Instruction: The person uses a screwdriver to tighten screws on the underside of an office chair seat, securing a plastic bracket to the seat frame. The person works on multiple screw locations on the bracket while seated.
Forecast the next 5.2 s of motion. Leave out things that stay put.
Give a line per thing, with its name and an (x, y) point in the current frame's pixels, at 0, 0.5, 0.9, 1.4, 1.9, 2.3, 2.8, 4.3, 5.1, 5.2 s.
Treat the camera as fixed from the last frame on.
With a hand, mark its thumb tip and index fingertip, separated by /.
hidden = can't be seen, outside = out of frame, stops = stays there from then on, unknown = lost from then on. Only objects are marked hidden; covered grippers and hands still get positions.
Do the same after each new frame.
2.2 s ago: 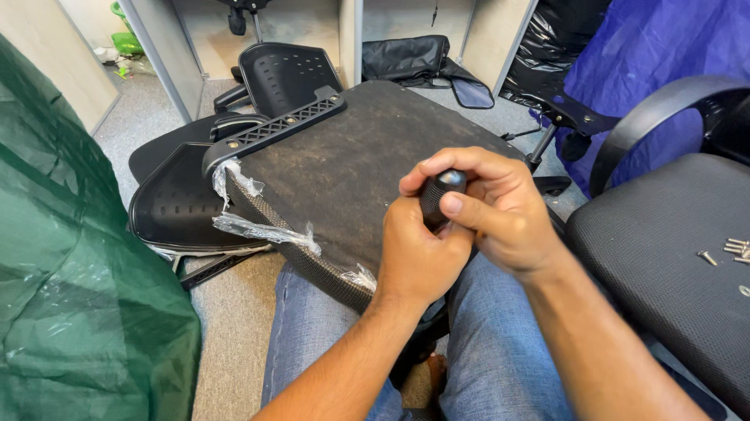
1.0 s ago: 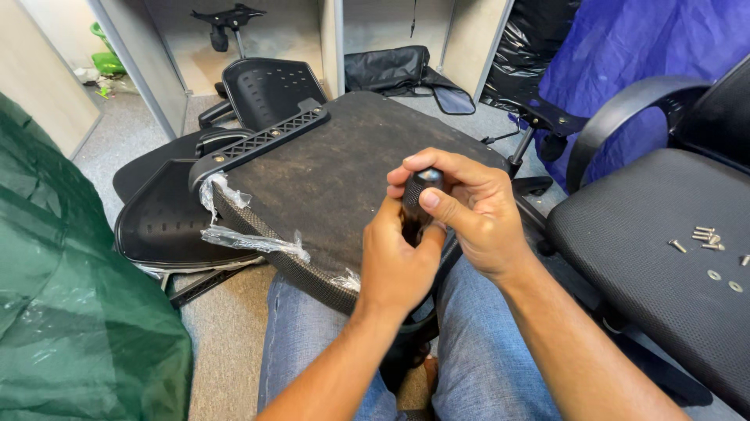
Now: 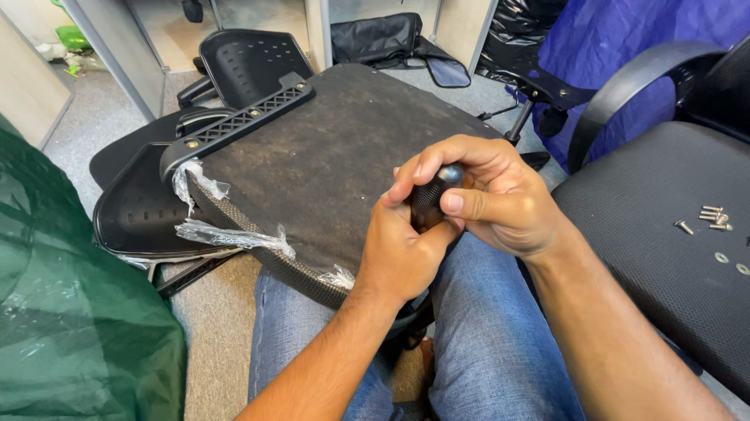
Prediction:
left hand: (462, 215)/(454, 199) (446, 246)/(448, 216) (455, 207)/(441, 204) (454, 219)/(441, 227) (462, 228)/(449, 231) (441, 243)/(446, 224) (440, 205)/(438, 183) (450, 249)/(443, 239) (454, 227)/(444, 229) (453, 227)/(446, 227)
right hand: (448, 201)/(429, 185) (428, 203)/(419, 183) (428, 181)/(419, 152) (469, 209)/(438, 169) (453, 223)/(446, 191) (412, 201)/(419, 162) (415, 191)/(427, 145) (433, 225)/(432, 183) (465, 213)/(462, 177) (461, 221)/(460, 183)

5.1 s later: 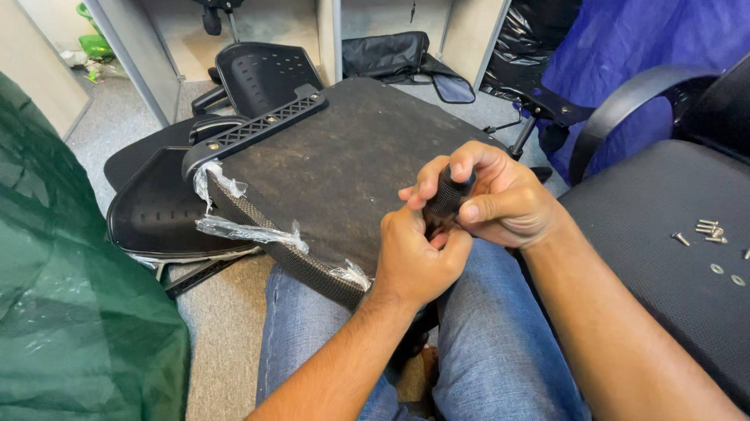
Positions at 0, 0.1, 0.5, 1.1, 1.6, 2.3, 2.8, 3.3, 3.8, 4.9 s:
black-handled screwdriver: (442, 206) (439, 209) (438, 222) (436, 190) (424, 190) (411, 190) (428, 189) (420, 178) (419, 192) (414, 184)
left hand: (454, 226)/(445, 227) (453, 226)/(446, 226) (456, 239)/(448, 234) (445, 234)/(437, 232) (442, 218)/(432, 219) (436, 196)/(429, 213) (442, 216)/(437, 228) (442, 211)/(428, 210) (441, 231)/(431, 221) (431, 221)/(425, 214)
right hand: (464, 211)/(462, 177) (460, 217)/(460, 182) (455, 235)/(464, 204) (443, 196)/(449, 154) (446, 176)/(421, 130) (429, 174)/(412, 143) (446, 185)/(434, 148) (427, 163)/(423, 128) (453, 164)/(420, 134) (428, 162)/(415, 134)

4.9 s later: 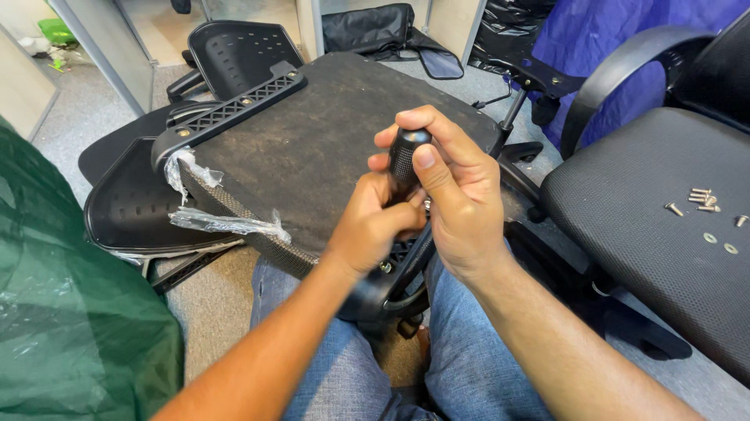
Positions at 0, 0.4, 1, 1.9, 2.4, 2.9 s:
black-handled screwdriver: (403, 173) (386, 186) (389, 186) (413, 174) (427, 176) (517, 156)
left hand: (424, 212)/(417, 205) (402, 199)/(413, 201) (421, 200)/(417, 209) (429, 209)/(416, 217) (432, 223)/(425, 220) (429, 238)/(420, 188)
right hand: (418, 149)/(401, 117) (398, 166)/(372, 137) (408, 168)/(390, 156) (431, 158)/(416, 118) (428, 174)/(438, 120) (540, 138)/(579, 79)

